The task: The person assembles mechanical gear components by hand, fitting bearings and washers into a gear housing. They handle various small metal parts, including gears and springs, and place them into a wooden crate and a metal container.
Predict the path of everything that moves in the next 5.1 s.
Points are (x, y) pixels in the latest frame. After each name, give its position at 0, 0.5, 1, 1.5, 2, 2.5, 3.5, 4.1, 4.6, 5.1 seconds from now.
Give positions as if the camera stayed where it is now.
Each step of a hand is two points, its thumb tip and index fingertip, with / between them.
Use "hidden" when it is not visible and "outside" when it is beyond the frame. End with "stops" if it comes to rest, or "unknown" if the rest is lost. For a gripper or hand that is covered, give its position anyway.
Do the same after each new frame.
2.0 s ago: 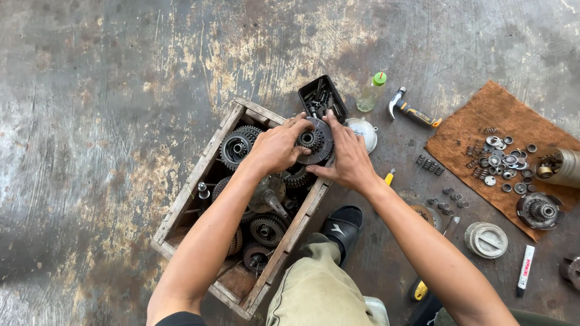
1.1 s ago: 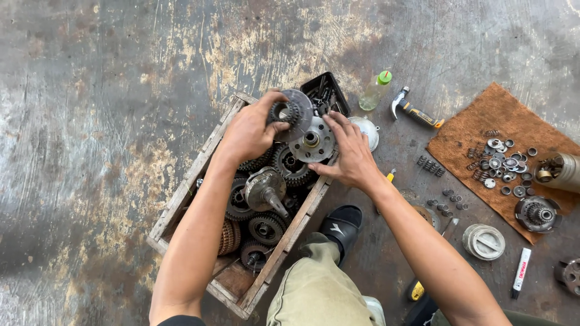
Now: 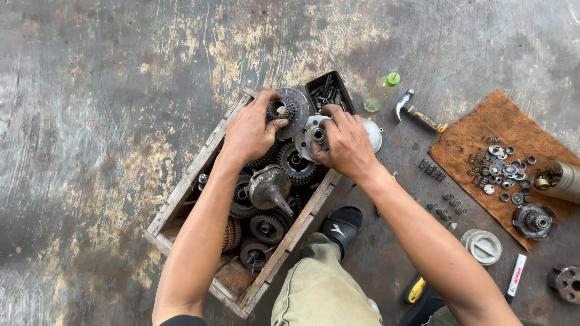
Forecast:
steel gear on a flat grey disc: (286, 111) (313, 129) (318, 127) (304, 125) stops
brass ring: (319, 135) (375, 118) (397, 126) (379, 145) (393, 153) (404, 161) (414, 169) hidden hidden hidden
steel gear on a drilled disc: (536, 221) (536, 221) (536, 221) (536, 221) (536, 221) (536, 221) (536, 221) (536, 221) (536, 221) (544, 246)
left hand: (283, 121)/(278, 101) (308, 139)/(307, 114) (313, 139)/(313, 115) (376, 157)/(380, 124) (379, 145)/(380, 151) (389, 152)/(393, 158) (402, 161)/(401, 168) (477, 143)/(477, 154) outside (556, 254)/outside
right hand: (316, 142)/(322, 126) (389, 122)/(364, 114) (413, 135)/(390, 113) (382, 142)/(395, 141) (398, 155)/(409, 152) (410, 165)/(416, 165) (423, 165)/(430, 163) (492, 149)/(499, 152) outside outside

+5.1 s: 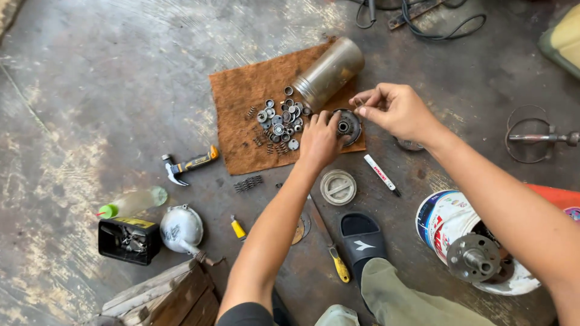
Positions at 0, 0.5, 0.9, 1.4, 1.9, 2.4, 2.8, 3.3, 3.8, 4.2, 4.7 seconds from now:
brass ring: hidden hidden hidden hidden hidden hidden (342, 123) (315, 134) (302, 139) stops
steel gear on a drilled disc: (343, 127) (319, 116) (291, 119) (283, 127) (282, 135) (286, 153) (288, 157) (266, 153) (245, 152) (256, 150) (287, 135)
round clutch housing with holes: (345, 129) (345, 129) (327, 123) (328, 124) (323, 119) (323, 119) (323, 119) (323, 119) (323, 119) (323, 119) (328, 122)
thin steel washer: hidden hidden hidden hidden (333, 125) (327, 141) (325, 139) (318, 129) hidden hidden hidden
left hand: (341, 139)/(336, 114) (317, 120)/(305, 108) (288, 123)/(283, 118) (280, 130)/(282, 124) (269, 140)/(276, 130) (261, 158)/(280, 133) (263, 158)/(289, 142) (242, 153)/(263, 129) (223, 155)/(241, 132) (235, 153)/(252, 131) (276, 134)/(283, 123)
right hand: (361, 111)/(368, 108) (364, 100)/(358, 87) (332, 138)/(333, 116) (332, 133)/(334, 117) (343, 127)/(329, 119) (335, 158)/(323, 132) (334, 153)/(325, 123) (324, 146)/(323, 122) (315, 151)/(308, 133) (316, 150)/(312, 138) (347, 126)/(355, 119)

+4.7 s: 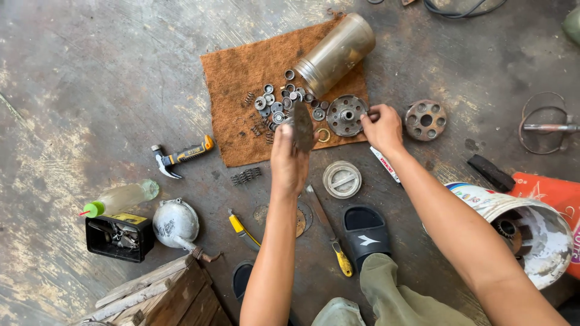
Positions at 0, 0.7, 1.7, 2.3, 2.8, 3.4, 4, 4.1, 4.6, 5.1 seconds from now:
steel gear on a drilled disc: (302, 128) (335, 116) (345, 124) (342, 136) (342, 141) (321, 203) (318, 214) (316, 210) (245, 195) (296, 196)
round clutch housing with holes: (347, 116) (353, 117) (360, 136) (354, 166) (357, 178) (333, 319) (319, 302) (315, 293) (239, 234) (283, 217)
left hand: (291, 127)/(300, 114) (342, 119)/(327, 106) (357, 142)/(339, 108) (340, 158)/(328, 131) (336, 155)/(326, 128) (247, 212)/(288, 138) (245, 201)/(291, 151) (239, 199)/(285, 148) (194, 200)/(222, 157) (249, 187)/(287, 155)
right hand: (363, 119)/(372, 112) (362, 115)/(362, 107) (366, 120)/(364, 98) (367, 127)/(358, 113) (362, 137)/(345, 109) (328, 241)/(311, 196) (324, 246)/(317, 206) (318, 242)/(327, 186) (336, 136)/(334, 127) (307, 209)/(290, 193)

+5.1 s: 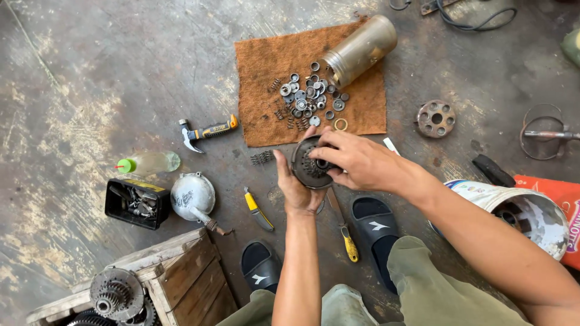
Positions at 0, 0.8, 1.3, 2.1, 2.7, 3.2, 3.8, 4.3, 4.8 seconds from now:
steel gear on a drilled disc: (317, 163) (319, 163) (278, 160) (225, 164) (206, 186) (223, 176) (247, 150) (261, 144) (264, 146)
round clutch housing with holes: (316, 163) (319, 163) (278, 160) (225, 165) (207, 187) (223, 177) (247, 151) (260, 144) (264, 146)
left hand: (271, 154)/(309, 128) (272, 156)/(313, 128) (234, 157)/(265, 123) (190, 173)/(204, 141) (173, 198)/(183, 163) (190, 181)/(203, 151) (230, 149)/(231, 145) (248, 137)/(247, 131) (251, 140)/(253, 131)
right hand: (329, 173)/(315, 155) (324, 160)/(335, 139) (372, 123)/(370, 95) (341, 156)/(339, 142) (276, 163)/(258, 154) (296, 114)/(283, 113) (359, 66)/(355, 54) (343, 95)/(337, 82) (321, 120)/(314, 109)

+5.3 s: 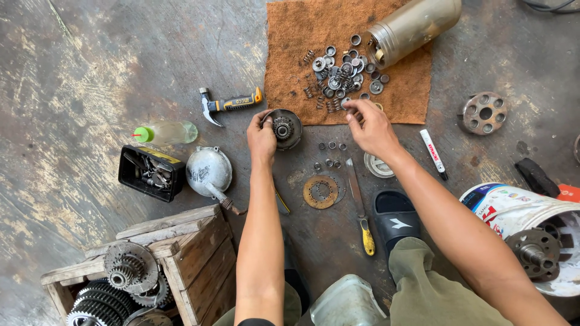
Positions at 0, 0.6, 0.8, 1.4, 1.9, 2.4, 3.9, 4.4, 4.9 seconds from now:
steel gear on a drilled disc: (283, 130) (288, 130) (285, 127) (290, 122) (289, 116) hidden hidden hidden (270, 110)
round clutch housing with holes: (282, 130) (287, 128) (285, 124) (294, 118) (296, 114) hidden (300, 95) stops
translucent plastic jar: (414, 29) (414, 29) (414, 29) (423, 18) (437, 33) (436, 28) stops
handful of springs and metal retainers: hidden hidden hidden hidden (335, 82) (330, 83) (331, 82) (329, 82) (322, 79)
left hand: (270, 120)/(271, 111) (274, 116)/(276, 107) (273, 114)/(275, 106) (274, 108)/(278, 101) (274, 104)/(277, 96) (291, 85)/(287, 77) (302, 84)/(303, 69) (309, 84)/(304, 74) (313, 87)/(309, 67)
right hand: (349, 116)/(343, 106) (304, 95)/(284, 88) (312, 91)/(297, 86) (387, 44)/(396, 13) (473, 26)/(468, 14) (332, 97)/(339, 66) (328, 90)/(330, 59) (331, 88)/(323, 55) (331, 81)/(327, 58)

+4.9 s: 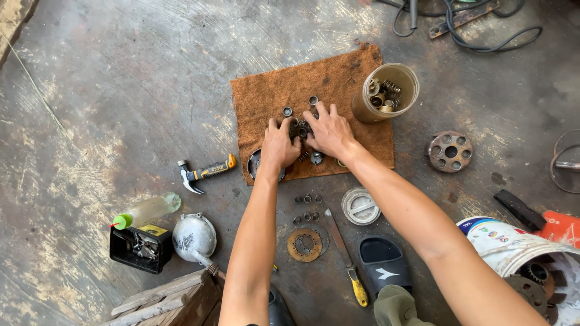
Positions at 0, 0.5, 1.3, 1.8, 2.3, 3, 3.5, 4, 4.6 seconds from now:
translucent plastic jar: (385, 92) (385, 92) (385, 92) (385, 92) (385, 92) (382, 103) (397, 98) (391, 104) (391, 104)
handful of springs and metal retainers: (305, 129) (302, 128) (321, 126) (400, 70) (393, 81) (396, 102) stops
left hand: (297, 139)/(292, 121) (301, 141)/(291, 128) (296, 135)/(293, 127) (297, 134)/(295, 127) (297, 135)/(293, 128) (306, 119)/(302, 112) (390, 105)/(396, 95) (345, 99)/(347, 88) (300, 154)/(301, 136)
right hand: (313, 132)/(306, 112) (313, 126)/(304, 116) (317, 132)/(317, 118) (387, 76)/(397, 57) (384, 89)/(379, 79) (408, 96)/(401, 76) (408, 94)/(403, 79) (357, 152)/(354, 146) (339, 154)/(340, 145)

